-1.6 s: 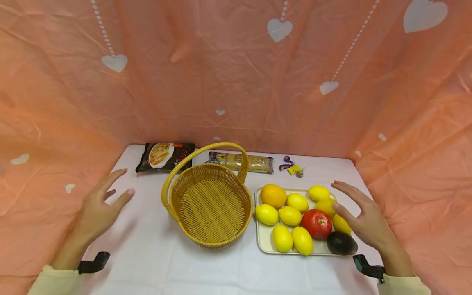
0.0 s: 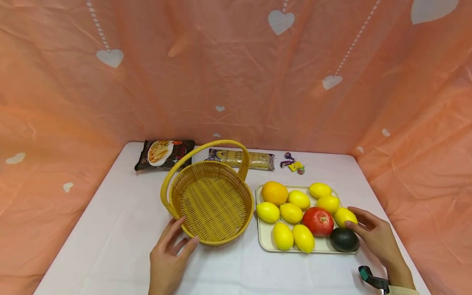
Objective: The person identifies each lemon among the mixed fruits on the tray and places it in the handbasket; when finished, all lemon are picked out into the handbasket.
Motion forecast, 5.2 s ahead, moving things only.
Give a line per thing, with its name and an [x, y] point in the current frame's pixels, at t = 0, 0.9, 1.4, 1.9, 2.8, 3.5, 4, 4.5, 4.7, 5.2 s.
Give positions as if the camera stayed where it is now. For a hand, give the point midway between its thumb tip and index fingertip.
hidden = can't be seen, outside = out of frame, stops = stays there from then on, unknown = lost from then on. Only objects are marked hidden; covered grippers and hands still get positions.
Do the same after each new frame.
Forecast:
yellow lemon: [345, 218] [289, 211] [243, 217] [214, 229] [215, 219] stops
yellow lemon: [303, 238] [303, 238] [303, 238] [303, 238] [303, 238] [303, 238] [302, 234] [306, 227] [299, 220] [266, 215]
right hand: [344, 214] [290, 209] [241, 215] [209, 229] [288, 220] [311, 236] [301, 233] [309, 226] [303, 219] [270, 213]

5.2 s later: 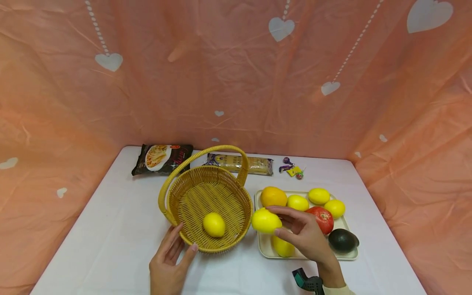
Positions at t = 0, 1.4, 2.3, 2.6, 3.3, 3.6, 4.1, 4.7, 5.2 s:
yellow lemon: [266, 221] [212, 223] stops
yellow lemon: [283, 247] [283, 247] [283, 247] [282, 241] [282, 231] [265, 225] [231, 230] [207, 234] [207, 234]
right hand: [270, 219] [247, 225] [305, 241] [283, 243] [283, 229] [266, 223] [227, 230] [220, 228] [288, 217]

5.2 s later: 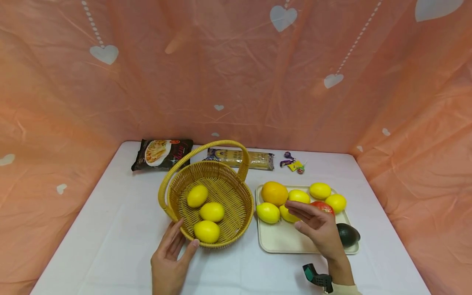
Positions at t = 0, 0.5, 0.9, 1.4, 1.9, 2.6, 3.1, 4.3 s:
yellow lemon: [288, 214] [288, 214] [293, 222] [297, 231] [280, 221] [227, 229] [211, 233] [196, 225]
right hand: [289, 213] [287, 210] [286, 219] [294, 229] [280, 217] [220, 227] [207, 227] [272, 210]

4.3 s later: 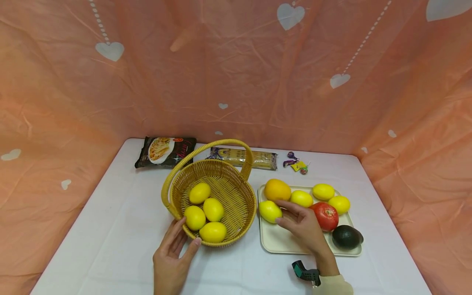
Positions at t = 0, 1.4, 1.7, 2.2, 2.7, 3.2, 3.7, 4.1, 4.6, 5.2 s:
yellow lemon: [270, 211] [236, 223] [216, 230] [221, 231] stops
yellow lemon: [339, 205] [339, 205] [339, 205] [339, 205] [339, 205] [339, 205] [339, 207] [345, 203] [285, 209] [235, 224]
right hand: [274, 211] [232, 219] [214, 227] [232, 219] [319, 191] [341, 191] [339, 206] [347, 200] [286, 206] [229, 223]

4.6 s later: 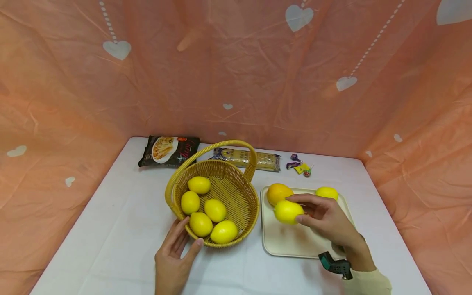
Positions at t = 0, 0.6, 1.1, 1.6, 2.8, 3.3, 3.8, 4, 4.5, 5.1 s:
yellow lemon: [289, 212] [238, 226] [219, 231] [223, 231] stops
yellow lemon: [327, 194] [327, 194] [327, 194] [327, 194] [326, 195] [330, 192] [285, 205] [259, 211] [237, 207] [237, 207]
right hand: [290, 209] [232, 225] [215, 229] [247, 215] [328, 192] [330, 189] [286, 202] [261, 209] [250, 213] [306, 201]

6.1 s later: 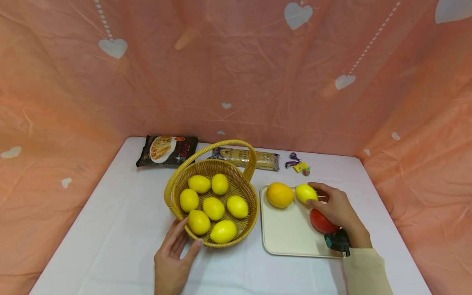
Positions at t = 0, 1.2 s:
yellow lemon: [306, 194] [242, 218]
right hand: [304, 193] [238, 217]

